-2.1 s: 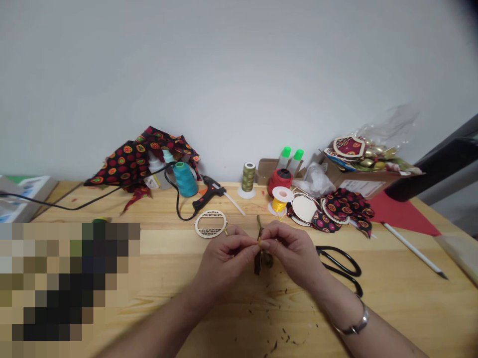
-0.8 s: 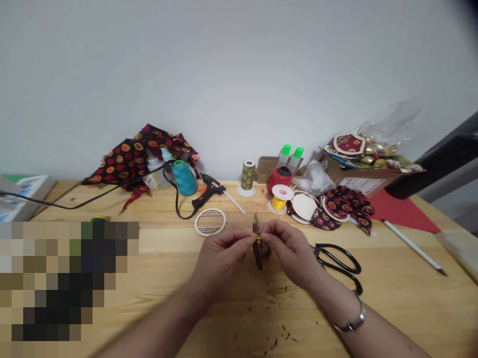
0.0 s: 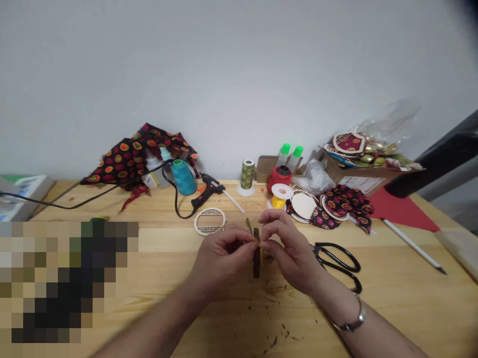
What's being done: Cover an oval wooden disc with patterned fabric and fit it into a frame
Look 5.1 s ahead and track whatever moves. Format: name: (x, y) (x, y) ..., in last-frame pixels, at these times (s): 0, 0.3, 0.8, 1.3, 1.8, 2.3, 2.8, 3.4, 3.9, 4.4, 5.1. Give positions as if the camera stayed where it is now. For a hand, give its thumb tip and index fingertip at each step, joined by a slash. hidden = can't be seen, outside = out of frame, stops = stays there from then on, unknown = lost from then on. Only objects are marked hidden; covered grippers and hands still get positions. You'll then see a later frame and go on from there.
left hand: (258, 243)/(258, 248) (260, 249)/(266, 253) (260, 249)/(265, 253) (259, 246)/(263, 248) (255, 243)/(261, 248) (252, 248)/(261, 248) (251, 244)/(259, 246) (249, 241)/(257, 243) (248, 243)/(257, 245) (248, 243)/(257, 247) (247, 238)/(253, 243)
right hand: (264, 240)/(264, 246) (259, 248)/(258, 252) (257, 250)/(256, 248) (258, 244)/(259, 247) (262, 239)/(265, 248) (257, 239)/(264, 247) (261, 238)/(259, 244) (265, 240)/(256, 242) (266, 238)/(259, 246) (261, 240)/(262, 249) (258, 243)/(258, 241)

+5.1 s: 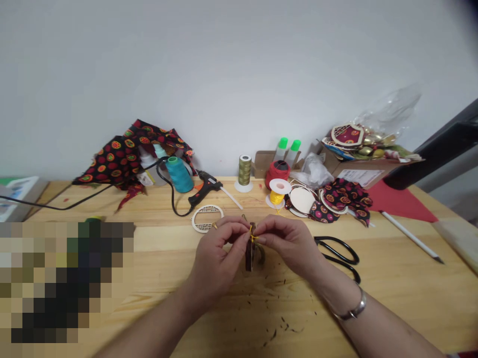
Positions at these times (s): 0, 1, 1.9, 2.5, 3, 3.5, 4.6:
left hand: (245, 234)/(250, 239) (249, 241)/(257, 243) (249, 243)/(259, 244) (245, 239)/(256, 240) (245, 239)/(255, 240) (244, 237)/(254, 242) (245, 234)/(251, 237)

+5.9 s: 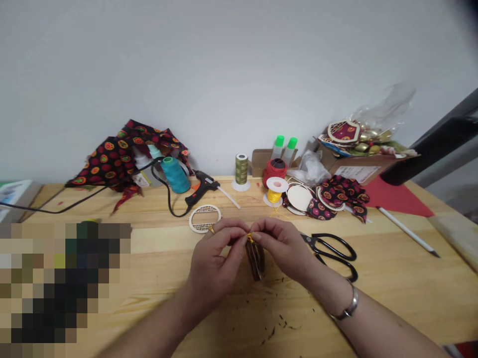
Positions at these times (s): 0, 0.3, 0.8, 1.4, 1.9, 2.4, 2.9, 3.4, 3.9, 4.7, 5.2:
right hand: (251, 235)/(252, 240) (253, 232)/(251, 237) (257, 232)/(253, 241) (250, 234)/(254, 241) (254, 232)/(255, 240) (254, 234)/(253, 240) (255, 232)/(255, 240) (259, 226)/(261, 236) (256, 227)/(258, 235) stops

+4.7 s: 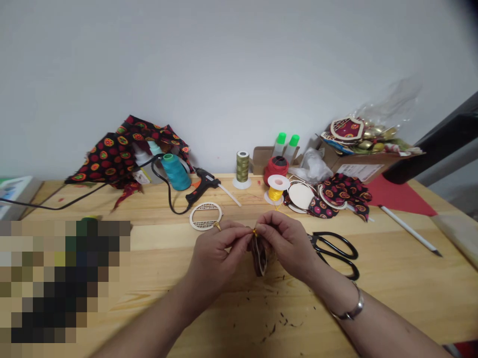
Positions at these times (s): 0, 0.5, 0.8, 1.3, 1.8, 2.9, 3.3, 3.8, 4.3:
fabric-covered wooden ornament with yellow cord and tassel: (259, 255) (262, 256) (262, 256) (261, 255) (262, 254) (261, 257) (260, 251) (262, 246) (250, 242)
left hand: (248, 236)/(257, 236) (248, 238)/(255, 239) (246, 239)/(253, 242) (244, 237)/(249, 240) (244, 235)/(249, 240) (247, 235)/(247, 245) (244, 225)/(248, 222) (252, 225)/(264, 220) (243, 220)/(242, 224)
right hand: (257, 224)/(259, 234) (257, 227)/(259, 235) (256, 227)/(257, 234) (258, 227)/(250, 230) (258, 230)/(254, 237) (257, 230)/(255, 240) (259, 224)/(258, 232) (266, 219)/(265, 225) (267, 217)/(265, 221)

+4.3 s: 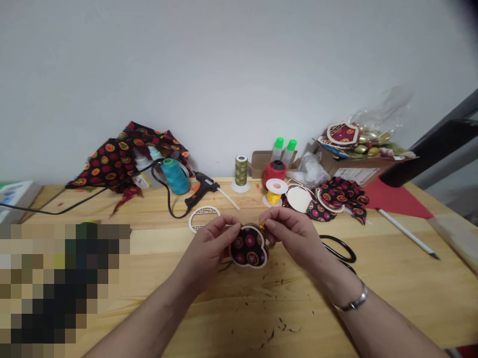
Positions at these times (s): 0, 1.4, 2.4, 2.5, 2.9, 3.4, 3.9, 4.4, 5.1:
fabric-covered wooden ornament with yellow cord and tassel: (248, 246) (237, 239) (239, 251) (240, 250) (239, 246) (239, 254) (241, 260) stops
left hand: (241, 224)/(240, 228) (235, 224)/(236, 222) (251, 240)/(254, 236) (251, 241)/(256, 237) (250, 240)/(251, 243) (247, 239)/(247, 240) (247, 238)/(250, 241) (246, 238)/(248, 237) (248, 238)/(246, 241)
right hand: (265, 221)/(263, 225) (260, 235)/(252, 235) (256, 239)/(250, 243) (257, 239)/(250, 244) (255, 237)/(252, 238) (258, 234)/(252, 232) (255, 237)/(248, 239) (255, 236)/(250, 240) (264, 225)/(260, 224)

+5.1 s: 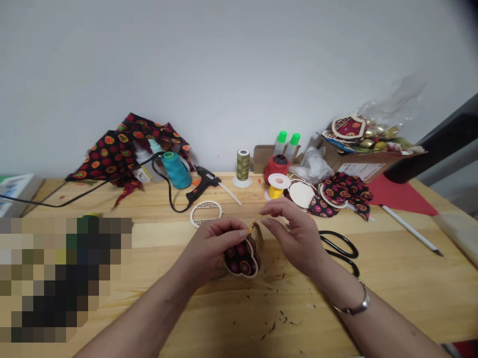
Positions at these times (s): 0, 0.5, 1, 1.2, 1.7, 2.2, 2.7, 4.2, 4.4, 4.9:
left hand: (250, 232)/(248, 236) (250, 231)/(250, 236) (252, 231)/(250, 236) (252, 231)/(251, 234) (249, 228)/(249, 227) (248, 225)/(251, 223) (253, 231)/(254, 235) (256, 233)/(257, 244) (255, 238)/(254, 247) (255, 241)/(252, 249)
right hand: (267, 219)/(262, 219) (255, 230)/(257, 234) (254, 232)/(255, 235) (255, 233)/(255, 237) (255, 229)/(256, 233) (257, 227)/(257, 231) (258, 230)/(244, 215) (262, 228)/(256, 234) (261, 231)/(254, 236) (257, 234)/(252, 238)

